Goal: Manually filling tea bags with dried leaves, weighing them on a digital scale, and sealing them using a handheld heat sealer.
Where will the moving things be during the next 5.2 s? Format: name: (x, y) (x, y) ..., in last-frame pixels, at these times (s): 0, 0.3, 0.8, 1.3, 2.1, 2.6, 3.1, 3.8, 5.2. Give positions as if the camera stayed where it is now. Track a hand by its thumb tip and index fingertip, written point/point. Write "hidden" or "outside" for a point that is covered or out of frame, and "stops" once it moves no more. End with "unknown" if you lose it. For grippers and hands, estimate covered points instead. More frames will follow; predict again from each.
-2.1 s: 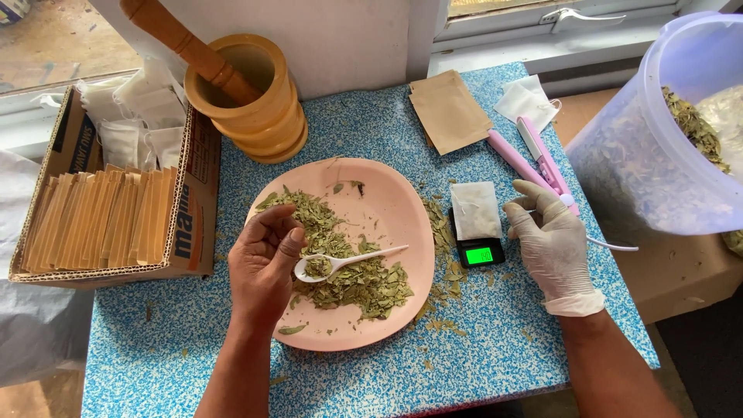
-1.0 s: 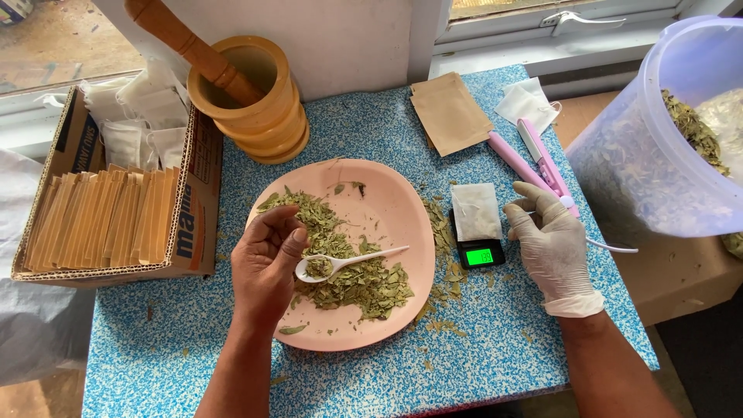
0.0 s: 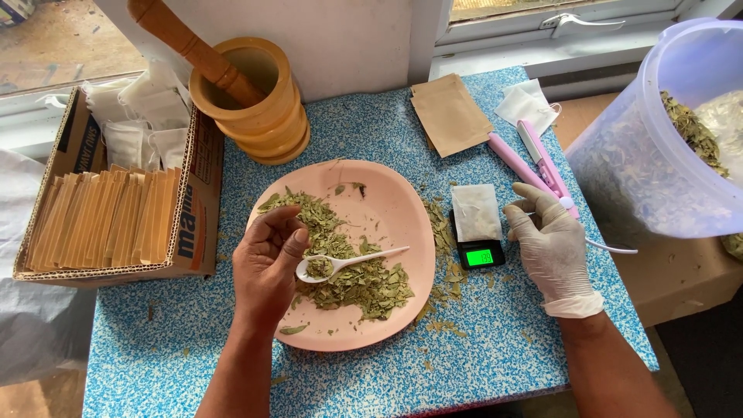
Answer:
white tea bag with leaves: (476, 212) (476, 212) (476, 212) (476, 212) (476, 212) (476, 212) (474, 217) (332, 246) (279, 230)
left hand: (300, 231)/(297, 210) (300, 232)/(296, 209) (302, 231)/(298, 210) (304, 232)/(298, 210) (303, 232)/(299, 211) (301, 232)/(298, 210) (299, 232)/(295, 209) (318, 268)/(315, 221) (274, 229)/(272, 252)
right hand: (509, 208)/(514, 187) (509, 208)/(514, 187) (509, 209)/(514, 187) (509, 208)/(514, 187) (509, 209)/(512, 188) (493, 191)/(487, 164) (476, 191)/(464, 180) (342, 232)/(330, 197) (345, 244)/(343, 228)

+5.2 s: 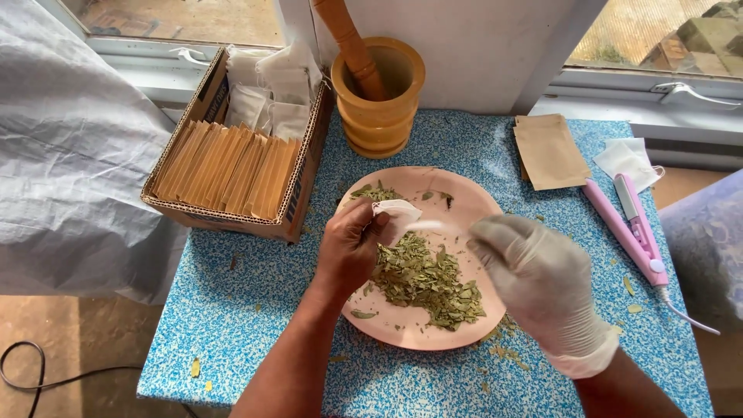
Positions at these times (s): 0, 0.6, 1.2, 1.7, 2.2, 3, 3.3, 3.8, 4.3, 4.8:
white tea bag with leaves: (395, 218) (420, 229) (418, 220) (425, 227) (419, 227) (425, 225) (422, 224) (420, 223) (423, 227) (421, 228)
left hand: (383, 216)/(376, 237) (404, 227)/(390, 240) (409, 244)/(404, 203) (406, 239)/(407, 216) (397, 226)/(401, 211) (404, 233)/(408, 208) (404, 233)/(406, 208) (401, 230)/(402, 206) (406, 234)/(408, 208) (404, 232)/(401, 204)
right hand: (464, 247)/(468, 231) (455, 218)/(478, 222) (476, 218)/(474, 205) (468, 227)/(468, 215) (464, 237)/(461, 226) (466, 233)/(464, 223) (472, 234)/(473, 220) (472, 239)/(469, 228) (468, 241)/(462, 231) (470, 239)/(459, 230)

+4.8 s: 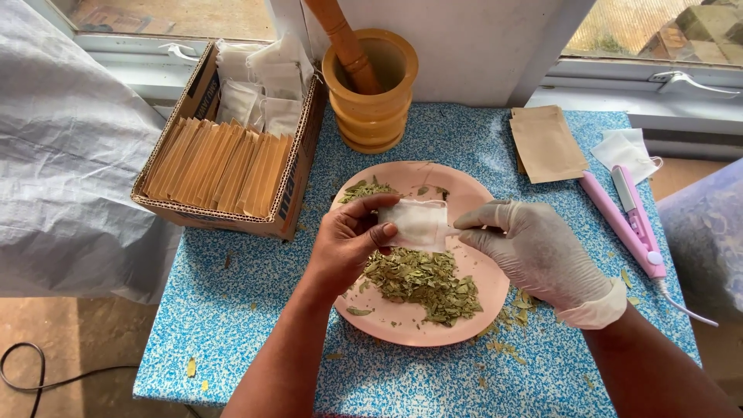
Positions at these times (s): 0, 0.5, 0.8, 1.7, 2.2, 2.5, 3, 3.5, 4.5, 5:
white tea bag with leaves: (413, 225) (404, 216) (393, 204) (393, 205) (409, 216) (409, 217) (412, 218) (413, 224) (410, 232) (405, 237)
white plastic spoon: (452, 231) (465, 220) (471, 210) (415, 265) stops
left hand: (396, 229)/(394, 201) (386, 223)/(386, 195) (382, 223)/(373, 183) (375, 206)/(382, 196) (404, 225)/(400, 214) (402, 220)/(403, 215) (384, 211)/(384, 204) (390, 214)/(402, 216) (381, 213)/(375, 190) (396, 224)/(389, 199)
right hand: (463, 235)/(452, 226) (483, 232)/(474, 219) (493, 225)/(487, 212) (403, 223)/(422, 177) (409, 225)/(420, 188) (411, 221)/(420, 186) (424, 217)/(435, 192) (422, 221)/(434, 197) (426, 227)/(436, 201) (419, 232)/(427, 205)

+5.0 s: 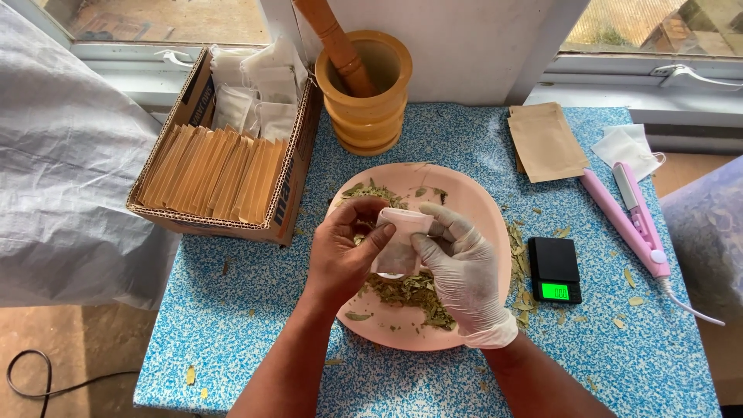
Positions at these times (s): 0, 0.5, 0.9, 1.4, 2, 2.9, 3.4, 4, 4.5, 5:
white tea bag with leaves: (399, 240) (396, 239) (389, 233) (386, 232) (409, 218) (563, 244) stops
left hand: (390, 228)/(383, 202) (399, 234)/(392, 209) (393, 224)/(380, 201) (401, 231)/(387, 202) (395, 225)/(389, 193) (400, 228)/(399, 207) stops
right hand: (413, 235)/(422, 207) (406, 241)/(416, 209) (401, 243)/(407, 213) (396, 243)/(401, 211) (422, 233)/(432, 200) (581, 260)/(598, 227) (597, 252)/(610, 230) (613, 249)/(621, 231) stops

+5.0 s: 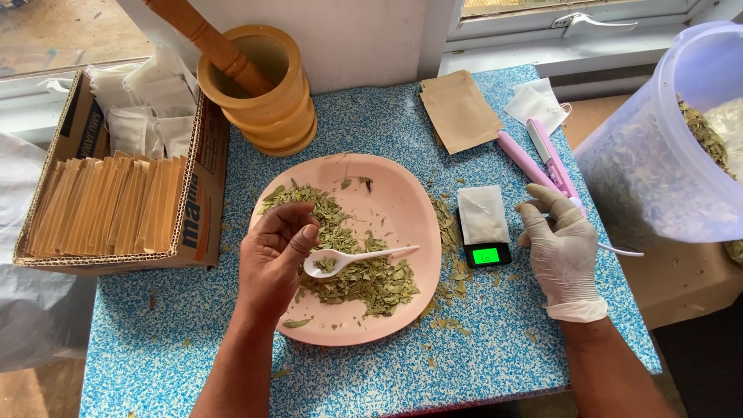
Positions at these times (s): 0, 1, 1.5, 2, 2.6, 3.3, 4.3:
white tea bag with leaves: (482, 215) (483, 215) (393, 236) (295, 222) (272, 213) (271, 216) (317, 233)
white plastic spoon: (353, 258) (353, 258) (353, 258) (353, 258) (351, 257) (349, 262) (340, 223)
left hand: (313, 228)/(312, 206) (310, 227)/(309, 207) (343, 257)/(336, 214) (291, 228)/(292, 215) (262, 216)/(261, 201) (256, 216)/(265, 209) (305, 230)/(307, 219)
right hand: (524, 205)/(529, 186) (499, 189)/(510, 162) (410, 220)/(421, 175) (357, 240)/(360, 207) (374, 269)/(364, 246) (372, 266)/(366, 254) (356, 236)/(349, 216)

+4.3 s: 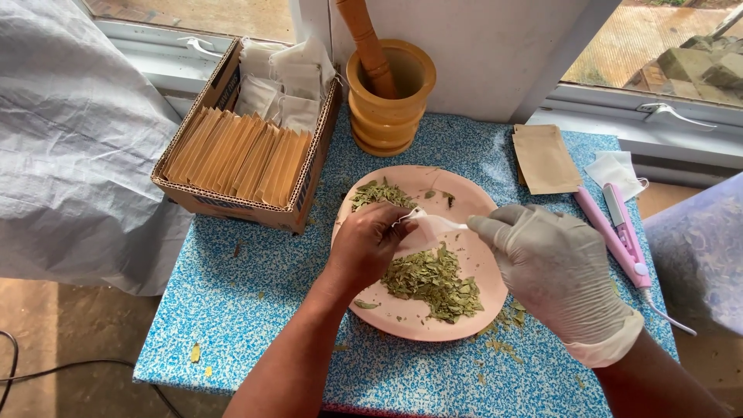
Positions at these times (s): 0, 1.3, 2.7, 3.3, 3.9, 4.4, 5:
white tea bag with leaves: (418, 229) (433, 217) (427, 224) (418, 219) (415, 216) (415, 212) (414, 227)
white plastic spoon: (450, 224) (477, 221) (472, 229) (470, 226) (475, 224) (477, 221) (460, 233)
left hand: (415, 222)/(412, 214) (411, 224)/(411, 199) (419, 235)/(415, 204) (413, 228)/(412, 202) (412, 224)/(408, 197) (418, 231)/(410, 193) (407, 250)/(416, 199)
right hand: (475, 237)/(469, 219) (491, 233)/(485, 216) (495, 241)/(488, 224) (495, 239)/(487, 224) (499, 238)/(495, 223) (502, 237)/(497, 221) (484, 250)/(479, 232)

